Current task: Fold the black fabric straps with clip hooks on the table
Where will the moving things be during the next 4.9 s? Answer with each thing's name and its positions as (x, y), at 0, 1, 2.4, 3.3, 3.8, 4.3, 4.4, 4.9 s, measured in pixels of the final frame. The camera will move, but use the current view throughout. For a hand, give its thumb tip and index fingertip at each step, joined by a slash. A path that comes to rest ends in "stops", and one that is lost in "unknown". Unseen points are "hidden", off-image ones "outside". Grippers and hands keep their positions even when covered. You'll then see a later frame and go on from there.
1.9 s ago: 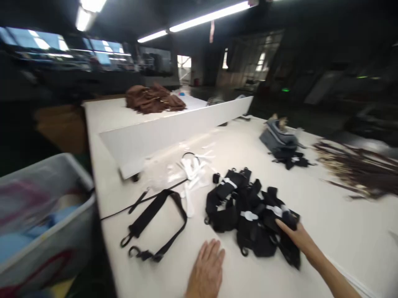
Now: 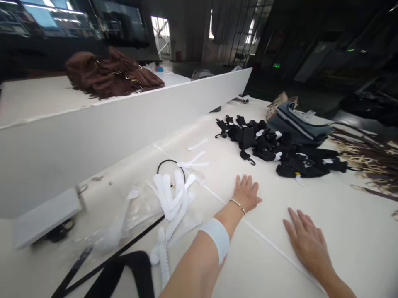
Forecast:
black strap with clip hooks: (124, 269) (149, 275) outside outside outside outside outside outside
left hand: (262, 199)/(257, 183) outside outside outside outside outside outside outside

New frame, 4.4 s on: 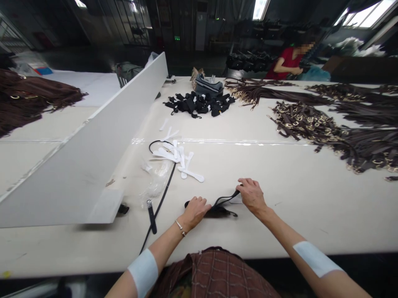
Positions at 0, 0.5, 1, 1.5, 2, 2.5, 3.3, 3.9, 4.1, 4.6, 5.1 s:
black strap with clip hooks: (219, 209) (211, 204) (216, 212) (211, 204) (215, 204) (214, 208) (215, 210) (218, 210) (213, 209) (206, 195) (225, 201)
white plastic tie: (235, 199) (235, 199) (235, 199) (235, 199) (235, 199) (235, 199) (235, 199) (245, 201) (241, 202) (237, 209) (216, 190)
left hand: (206, 208)/(209, 209) (214, 217)/(218, 217) (211, 206)/(211, 206) (207, 207)/(207, 204) (211, 209)/(210, 201) (205, 209)/(213, 200) (214, 215)/(213, 204) (210, 212)/(211, 213) (212, 210)/(211, 213) (210, 192)/(209, 190) (223, 203)/(209, 180)
right hand: (242, 189)/(237, 191) (213, 201)/(209, 189) (224, 203)/(214, 201) (218, 212)/(216, 194) (222, 209)/(219, 203) (220, 210)/(218, 205) (220, 216)/(219, 213) (234, 202)/(231, 201) (245, 205)/(243, 201) (232, 205)/(234, 207) (221, 202)/(216, 196)

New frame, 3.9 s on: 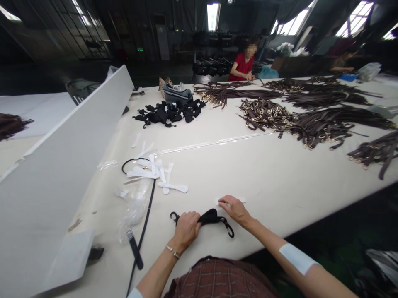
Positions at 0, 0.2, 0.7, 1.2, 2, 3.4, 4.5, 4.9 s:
black strap with clip hooks: (206, 218) (201, 219) (190, 208) (209, 208) (199, 212) (204, 210) (201, 213) (200, 214)
white plastic tie: (230, 200) (229, 203) (225, 220) (176, 222) (181, 222) (188, 204) (186, 198) (183, 199)
left hand: (199, 223)/(200, 223) (200, 220)/(201, 224) (192, 204)/(193, 201) (207, 212)/(191, 190) (198, 215)/(197, 212) (196, 205)/(197, 206) (194, 205)/(194, 202) unknown
right hand: (220, 205)/(218, 204) (232, 204)/(229, 200) (218, 209)/(221, 210) (204, 212)/(200, 206) (205, 221)/(211, 225) (198, 205)/(199, 204) stops

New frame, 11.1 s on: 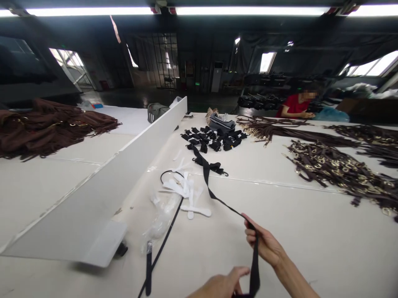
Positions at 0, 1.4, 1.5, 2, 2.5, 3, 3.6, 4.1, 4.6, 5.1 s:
black strap with clip hooks: (244, 219) (280, 187) (281, 166) (331, 195) (269, 238) (237, 259) (230, 269) (232, 267) (251, 226) (262, 280)
left hand: outside/(246, 278) (212, 242)/(217, 240) (228, 235)/(229, 237) outside (208, 253)/(204, 255) (204, 260)/(200, 261) (190, 254)/(197, 244) (205, 269)/(203, 247) (221, 251)/(215, 252) outside
right hand: (249, 225)/(245, 219) (335, 149)/(316, 152) (344, 105)/(315, 105) outside (377, 188)/(374, 199) (284, 267)/(279, 257) (261, 252)/(254, 243) (267, 235)/(261, 228) (329, 201)/(309, 176) outside/(332, 287)

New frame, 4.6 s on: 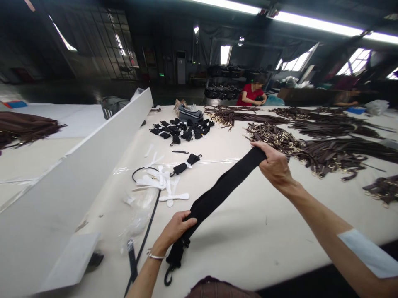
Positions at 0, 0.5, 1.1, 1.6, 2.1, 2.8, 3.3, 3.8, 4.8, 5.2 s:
black strap with clip hooks: (218, 192) (233, 232) (237, 238) (230, 233) (226, 236) (227, 238) (201, 239) (206, 242) (207, 239) (209, 228)
left hand: (198, 220)/(194, 224) (196, 261)/(198, 261) (206, 233)/(206, 231) (190, 230)/(194, 225) (186, 232)/(193, 233) (215, 249)/(223, 245) (194, 236)/(195, 238) (183, 234)/(186, 234) (181, 243)/(184, 234) (181, 242)/(181, 240)
right hand: (264, 158)/(252, 143) (290, 228)/(275, 218) (275, 240)/(268, 235) (258, 239)/(250, 220) (250, 242)/(242, 229) (236, 218)/(239, 225) (208, 262)/(208, 242) (219, 248)/(219, 245) (210, 244)/(206, 218) (227, 220)/(225, 223)

